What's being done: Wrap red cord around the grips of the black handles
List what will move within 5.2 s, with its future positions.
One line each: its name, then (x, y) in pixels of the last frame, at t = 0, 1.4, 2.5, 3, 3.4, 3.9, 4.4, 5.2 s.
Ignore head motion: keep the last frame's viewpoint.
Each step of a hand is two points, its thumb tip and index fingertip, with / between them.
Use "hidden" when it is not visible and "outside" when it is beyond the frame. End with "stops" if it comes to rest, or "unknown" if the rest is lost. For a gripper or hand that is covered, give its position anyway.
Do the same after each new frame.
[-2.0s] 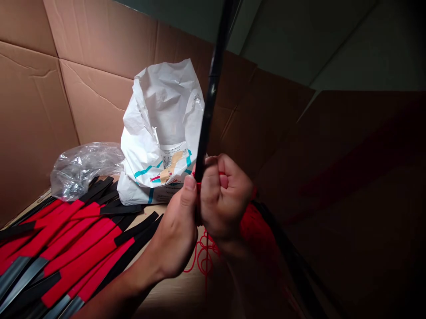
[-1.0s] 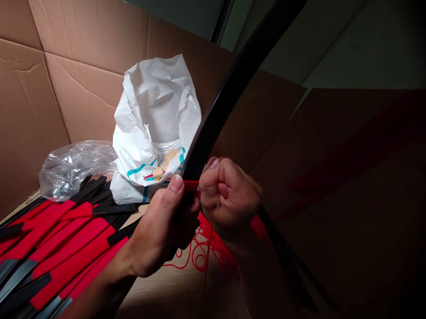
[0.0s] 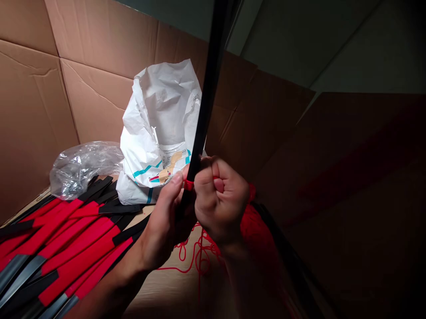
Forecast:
long curved black handle: hidden (202, 135) (216, 119) (236, 126) (231, 119) (240, 126) (226, 122) (205, 118)
red cord: (189, 185) (197, 194) (193, 187) (194, 195) (208, 202) (201, 204) (203, 193) (200, 185)
right hand: (200, 163)/(206, 192) (207, 159)/(223, 195) (209, 168)/(208, 193) (220, 183)/(223, 212) (219, 169)/(228, 203) (188, 171)/(180, 183) (207, 153)/(210, 190) (223, 167)/(236, 211)

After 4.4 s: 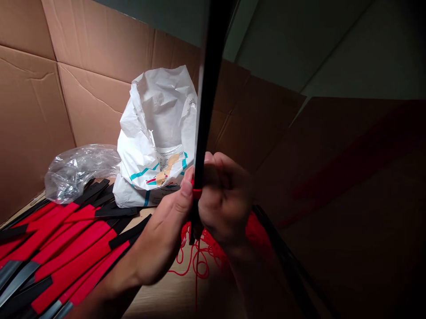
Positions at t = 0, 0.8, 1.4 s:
long curved black handle: (218, 125) (198, 121) (194, 127)
right hand: (201, 154)/(204, 190) (217, 167)/(227, 209) (210, 177)/(214, 212)

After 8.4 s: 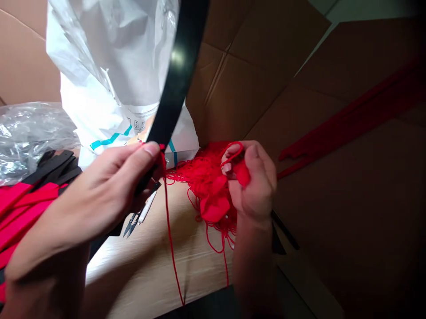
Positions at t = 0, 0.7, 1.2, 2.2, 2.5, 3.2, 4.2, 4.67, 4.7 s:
long curved black handle: (173, 93) (208, 91) (154, 66) (152, 54) (153, 57) (174, 50) (200, 57) (166, 48) (166, 49)
red cord: (218, 191) (196, 166) (169, 150) (161, 157) (160, 162) (180, 156) (185, 161) (181, 152) (178, 152)
left hand: (163, 140)/(149, 182) (183, 151)/(170, 184) (156, 127)/(166, 157) (149, 125)/(151, 168) (147, 127)/(137, 169) (157, 131)/(161, 169) (179, 143)/(169, 170) (160, 131)/(155, 163) (159, 130)/(154, 163)
right hand: (250, 144)/(229, 152) (254, 126)/(235, 136) (195, 151)/(201, 135) (163, 178)/(149, 173) (159, 162)/(152, 167) (193, 144)/(183, 151) (209, 129)/(189, 134) (183, 132)/(171, 136) (179, 135)/(166, 140)

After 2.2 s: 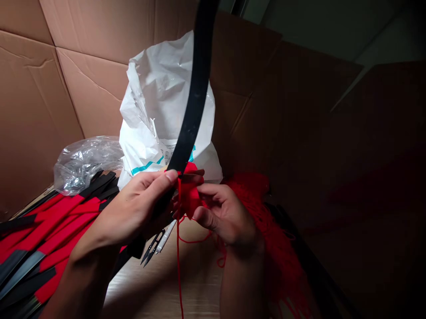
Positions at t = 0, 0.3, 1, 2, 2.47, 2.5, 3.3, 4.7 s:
long curved black handle: (191, 122) (191, 123) (206, 120) (225, 121) (200, 118) (200, 118) (224, 121) (202, 115)
red cord: (189, 193) (187, 197) (205, 195) (209, 199) (205, 189) (203, 189) (187, 184) (187, 185)
left hand: (182, 167)/(179, 201) (181, 168)/(169, 200) (189, 173)/(188, 204) (205, 182)/(193, 204) (191, 172)/(182, 197) (190, 172)/(181, 196) (186, 176)/(182, 192) (170, 168)/(167, 187)
right hand: (190, 213)/(176, 205) (186, 196)/(180, 199) (217, 185)/(208, 190) (232, 173)/(213, 175) (209, 171)/(197, 173) (204, 173)/(193, 176) (186, 179)/(176, 187) (186, 173)/(177, 171)

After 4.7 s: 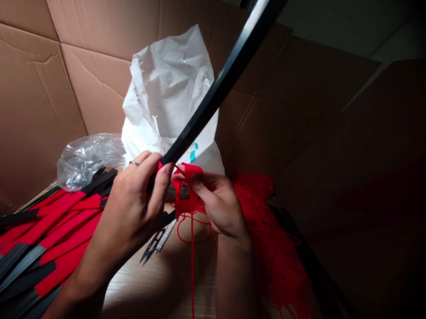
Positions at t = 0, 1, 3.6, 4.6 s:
long curved black handle: (205, 111) (211, 114) (293, 138) (312, 134)
red cord: (188, 184) (177, 190) (255, 213) (218, 181)
left hand: (170, 166)/(167, 185) (169, 166)/(164, 180) (220, 202)/(212, 221) (221, 214)/(229, 222)
right hand: (187, 171)/(179, 170) (163, 193)/(163, 188) unknown

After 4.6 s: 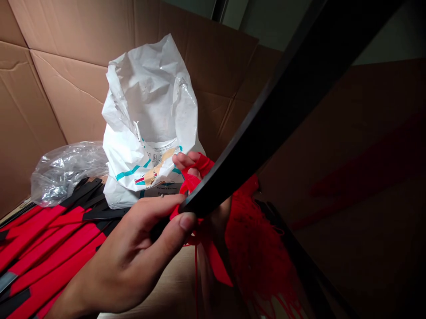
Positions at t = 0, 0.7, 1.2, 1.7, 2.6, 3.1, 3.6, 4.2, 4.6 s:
long curved black handle: (266, 133) (181, 119) (144, 109) (197, 122) (175, 118) (188, 128) (196, 130) (205, 132) (216, 131)
red cord: (194, 182) (159, 200) (163, 203) (192, 203) (183, 198) (181, 197) (180, 195) (192, 198) (185, 197)
left hand: (194, 213)/(205, 220) (161, 187)/(160, 219) (141, 166)/(151, 194) (181, 183)/(174, 213) (167, 174)/(166, 200) (173, 181)/(171, 215) unknown
right hand: (188, 171)/(179, 158) (151, 209)/(151, 217) (170, 194)/(176, 220) (203, 172)/(191, 194) (194, 184)/(189, 205) (191, 182)/(192, 206) (185, 178)/(188, 199) (181, 181)/(191, 207) (195, 176)/(193, 197)

